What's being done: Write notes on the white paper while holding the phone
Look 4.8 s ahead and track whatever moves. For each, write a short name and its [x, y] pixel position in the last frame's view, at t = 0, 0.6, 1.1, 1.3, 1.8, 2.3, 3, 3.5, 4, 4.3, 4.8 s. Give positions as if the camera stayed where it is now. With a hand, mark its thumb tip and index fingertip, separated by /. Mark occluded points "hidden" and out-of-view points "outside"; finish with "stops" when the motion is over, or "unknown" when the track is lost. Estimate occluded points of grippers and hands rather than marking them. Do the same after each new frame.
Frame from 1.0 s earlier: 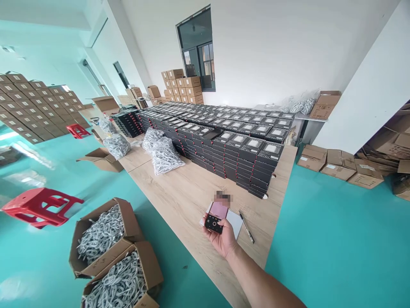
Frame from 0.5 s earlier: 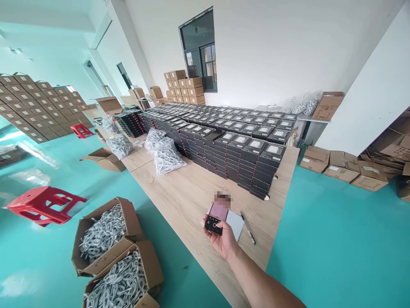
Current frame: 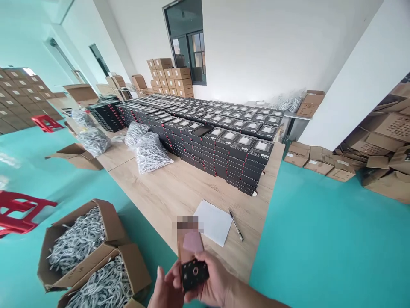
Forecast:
smartphone with orange case: [192, 255] [207, 206] [211, 206] [211, 206] [211, 207] [211, 205] [211, 205] [211, 205] [211, 205] [207, 200] [178, 210]
black pen: [236, 225] [240, 224] [243, 223] [241, 227] [241, 227] [241, 227] [243, 228] [245, 229] [248, 231] [242, 233] [245, 234]
right hand: [195, 248]/[178, 268] [231, 219]/[231, 210] [234, 213]/[233, 215] [233, 216]/[232, 217] [233, 217]/[232, 218] [234, 217]/[233, 218] [236, 218]/[234, 218] [237, 218]/[236, 219] [243, 219]/[242, 216] [249, 231]/[242, 218] [202, 228]/[180, 233]

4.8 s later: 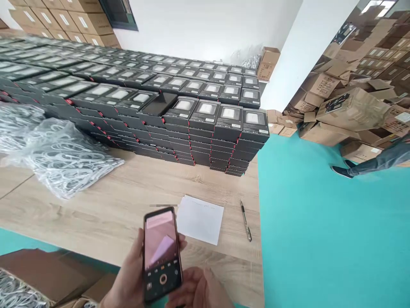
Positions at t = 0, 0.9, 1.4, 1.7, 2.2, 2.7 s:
smartphone with orange case: [161, 253] [169, 241] [173, 235] [179, 232] stops
left hand: [150, 227]/[174, 225] [140, 278]/[158, 274] [137, 268]/[158, 263] [141, 265]/[161, 262] [139, 272]/[161, 263] [141, 273]/[160, 264]
right hand: [208, 259]/[176, 279] [159, 255]/[159, 240] [164, 256]/[165, 234] [172, 254]/[169, 231] [168, 256]/[168, 232] [169, 253]/[168, 229]

